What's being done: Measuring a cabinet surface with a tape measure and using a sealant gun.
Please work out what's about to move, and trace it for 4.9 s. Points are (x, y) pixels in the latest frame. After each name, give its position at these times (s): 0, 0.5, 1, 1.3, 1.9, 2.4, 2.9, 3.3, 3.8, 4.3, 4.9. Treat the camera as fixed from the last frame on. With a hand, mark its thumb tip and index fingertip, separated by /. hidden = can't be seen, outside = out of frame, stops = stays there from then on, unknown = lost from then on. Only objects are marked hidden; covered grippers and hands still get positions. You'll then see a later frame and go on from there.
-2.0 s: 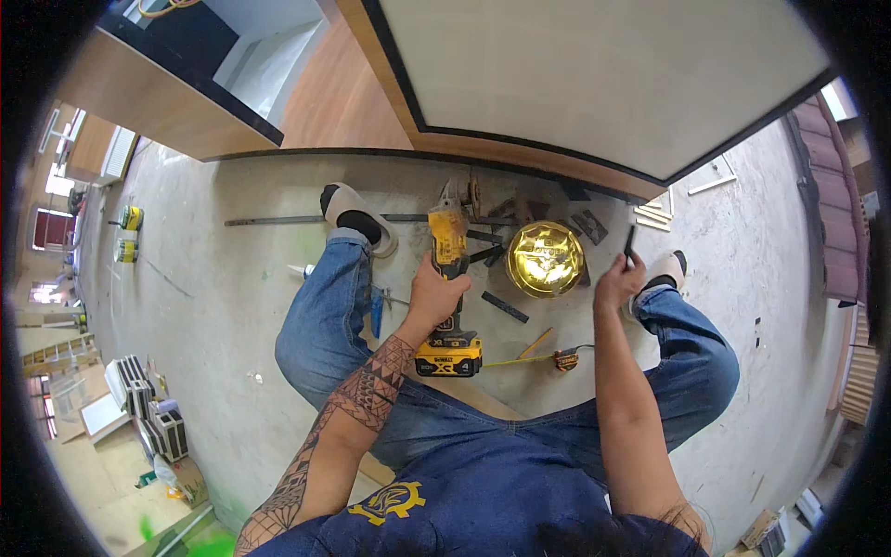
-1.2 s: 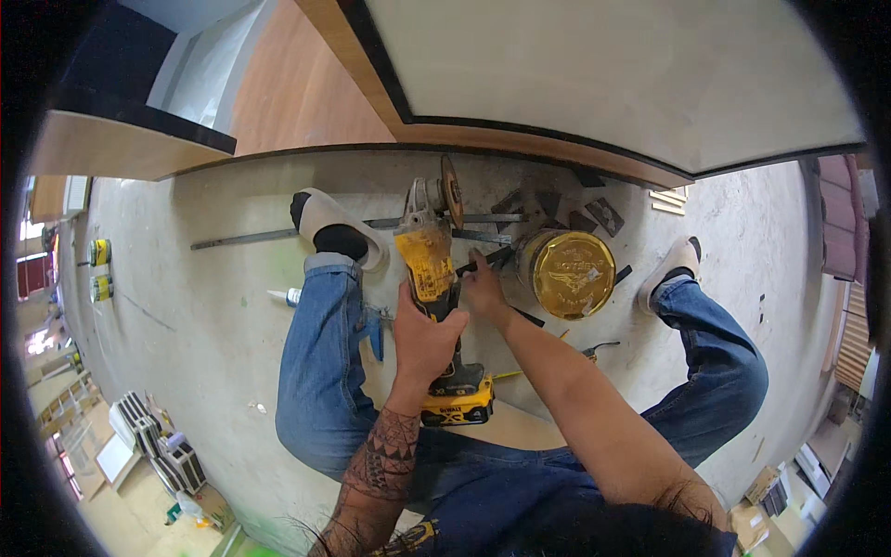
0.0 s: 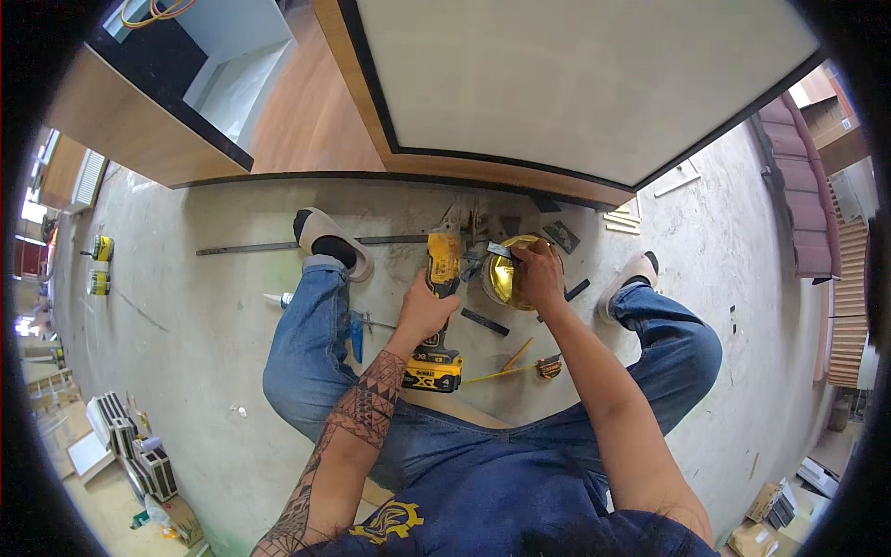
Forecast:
yellow cordless angle grinder: (439, 299) (444, 291) (446, 295) (447, 296) (415, 289) (424, 289) (421, 279) (418, 282) stops
short black strip: (484, 322) (484, 322) (484, 322) (484, 322) (484, 322) (482, 327) (510, 295) (516, 276) stops
left hand: (454, 299)/(439, 280) (457, 299)/(440, 277) (460, 300)/(442, 278) (463, 303)/(446, 281) (431, 290)/(415, 275) (439, 293)/(423, 279) (435, 283)/(419, 266) (434, 289)/(420, 269) (431, 287)/(418, 268) (422, 285)/(402, 264) (428, 291)/(406, 271)
right hand: (522, 265)/(515, 250) (523, 268)/(512, 251) (521, 267)/(510, 250) (520, 266)/(511, 251) (479, 347)/(473, 336) (487, 332)/(484, 324) (515, 312)/(508, 296) (566, 245)/(567, 236) (580, 243)/(582, 239) (455, 287)/(454, 279) (444, 285)/(448, 269)

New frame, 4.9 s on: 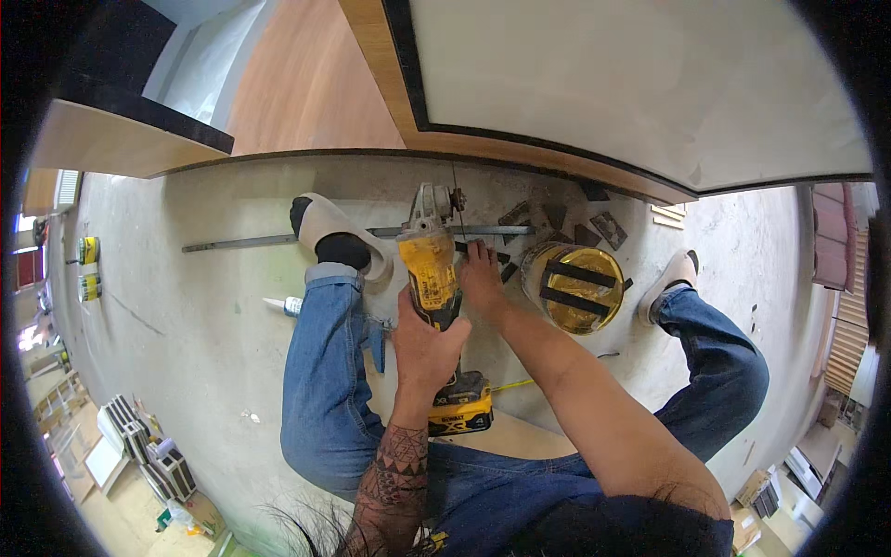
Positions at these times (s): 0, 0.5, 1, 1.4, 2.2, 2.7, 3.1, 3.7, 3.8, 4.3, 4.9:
yellow cordless angle grinder: (440, 306) (408, 288) (463, 303) (469, 307) (466, 305) (466, 308) (464, 306) (425, 300) (389, 333) hidden (276, 383)
short black strip: (482, 252) (507, 270) (548, 254) (544, 255) (549, 261) (548, 257) (548, 257) (552, 237) (596, 218) (620, 206) (597, 268)
left hand: (458, 319)/(429, 290) (432, 304)/(405, 277) (480, 316)/(459, 288) (491, 321)/(470, 292) (486, 323)/(461, 292) (486, 322)/(465, 296) (484, 320)/(459, 289) (464, 326)/(428, 279) (434, 343)/(390, 297) unknown
right hand: (466, 276)/(469, 257) (507, 294)/(494, 274) (553, 274)/(548, 244) (553, 268)/(543, 243) (545, 272)/(538, 249) (539, 267)/(531, 245) (539, 270)/(534, 246) (560, 245)/(567, 219) (586, 230)/(601, 203) (617, 217)/(622, 196) (594, 278)/(598, 249)

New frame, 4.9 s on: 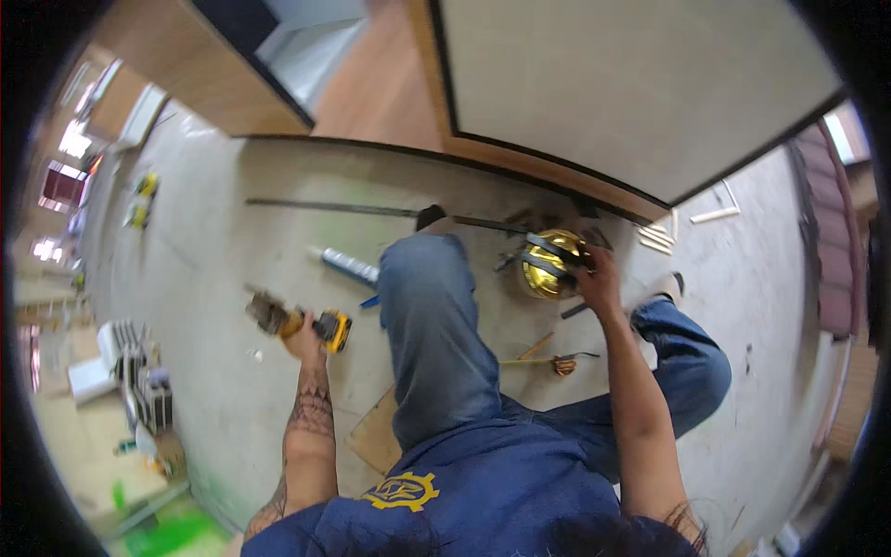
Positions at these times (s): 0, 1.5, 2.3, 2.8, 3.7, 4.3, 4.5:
yellow cordless angle grinder: (297, 324) (303, 346) stops
orange and black tape measure: (562, 365) (562, 365) (550, 363) (581, 339) (617, 237) (683, 105) (667, 69)
short black strip: (582, 259) (762, 287) (740, 291) (657, 291) (616, 282) hidden hidden
left hand: (310, 309)/(294, 310) (365, 202)/(354, 179) (559, 380)/(559, 359) (590, 363)/(572, 357) (624, 251)/(607, 220) (522, 44)/(519, 50) (530, 32)/(533, 37)
right hand: (580, 268)/(585, 246) (784, 262)/(774, 261) (763, 265)/(746, 257) (632, 308)/(647, 273) (595, 254)/(592, 237) (667, 111)/(676, 84) (650, 75)/(655, 48)

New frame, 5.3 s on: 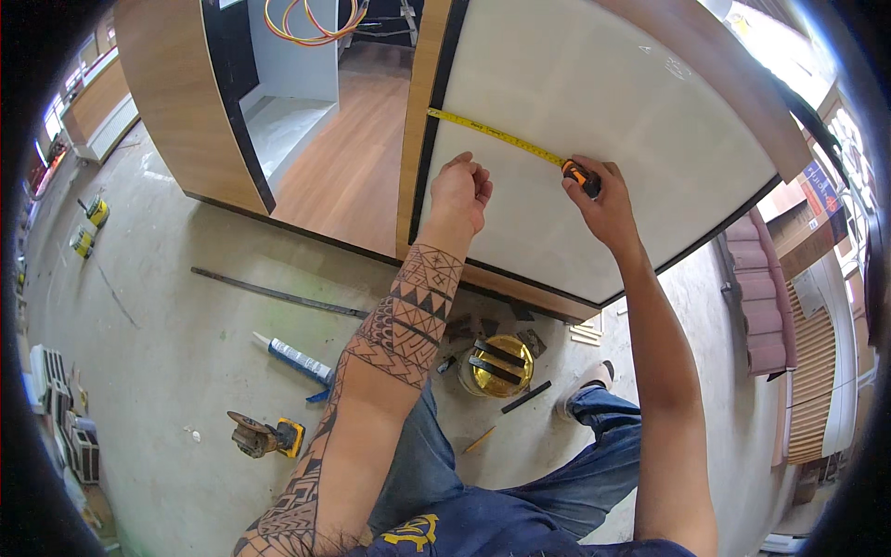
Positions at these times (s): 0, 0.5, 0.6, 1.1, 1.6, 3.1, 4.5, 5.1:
orange and black tape measure: (581, 175) (579, 177) (579, 177) (576, 182) (575, 182) (583, 188) (525, 269) (516, 270)
left hand: (472, 166)/(470, 153) (468, 162)/(467, 153) (468, 162)/(467, 151) (462, 154)/(456, 140) (468, 154)/(461, 138) (473, 159)/(471, 144) (390, 155)/(387, 145) (392, 151)/(393, 143)
right hand: (566, 180)/(574, 158) (564, 180)/(573, 159) (563, 181)/(572, 160) (561, 186)/(570, 164) (560, 187)/(569, 164) (569, 192)/(579, 168) (516, 276)/(522, 256) (507, 277)/(515, 258)

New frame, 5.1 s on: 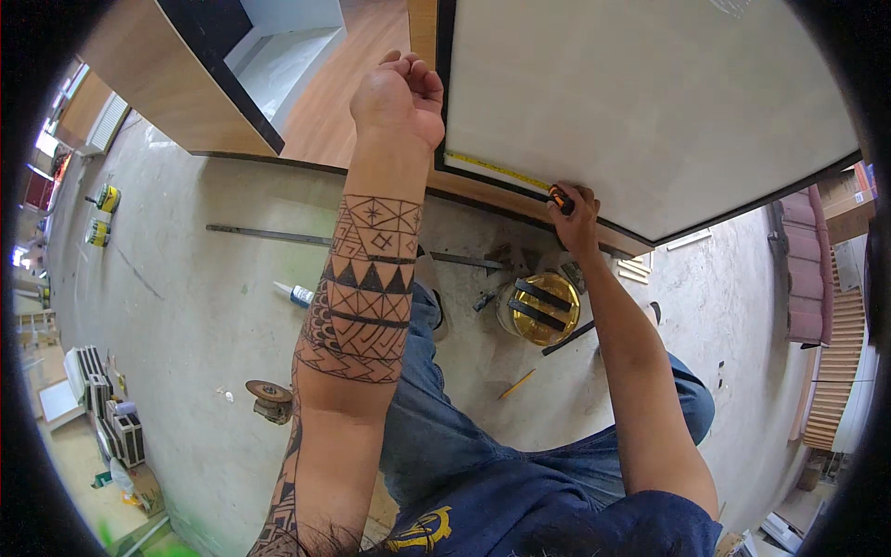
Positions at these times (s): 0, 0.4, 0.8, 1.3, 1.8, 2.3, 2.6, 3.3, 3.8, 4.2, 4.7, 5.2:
left hand: (395, 65)/(396, 55) (393, 67)/(393, 57) (393, 67)/(392, 58) (394, 67)/(392, 57) (400, 65)/(396, 55) (399, 67)/(400, 57) (402, 64)/(400, 55) (402, 63)/(403, 55) (402, 63)/(405, 54) (402, 64)/(405, 54) (467, 96)/(462, 92) (563, 211)/(550, 199)

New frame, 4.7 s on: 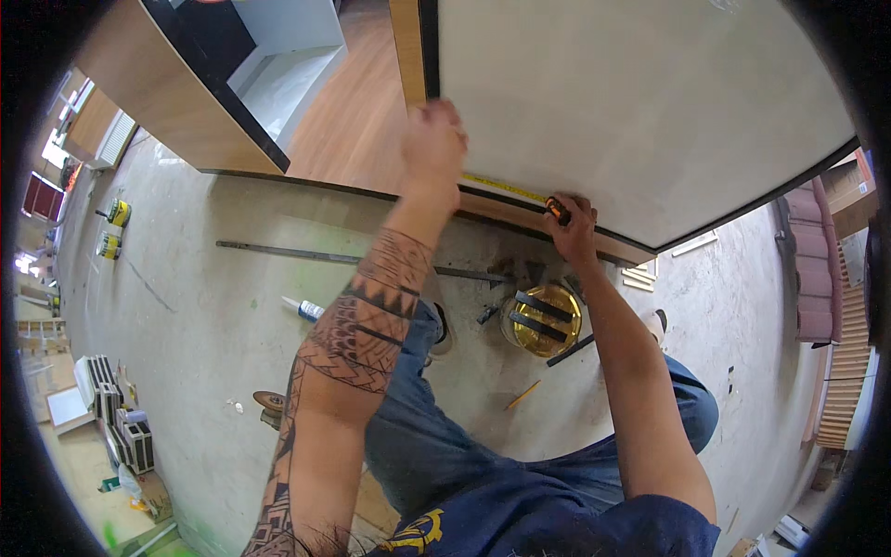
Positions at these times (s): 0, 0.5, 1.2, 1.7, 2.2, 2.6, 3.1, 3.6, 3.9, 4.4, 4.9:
short black strip: hidden hidden (478, 254) (498, 223) (499, 216) (499, 216) (502, 211) stops
left hand: (459, 113)/(455, 109) (562, 222)/(549, 210) (466, 226)/(468, 222) (500, 211)/(499, 207) (502, 205)/(500, 202) stops

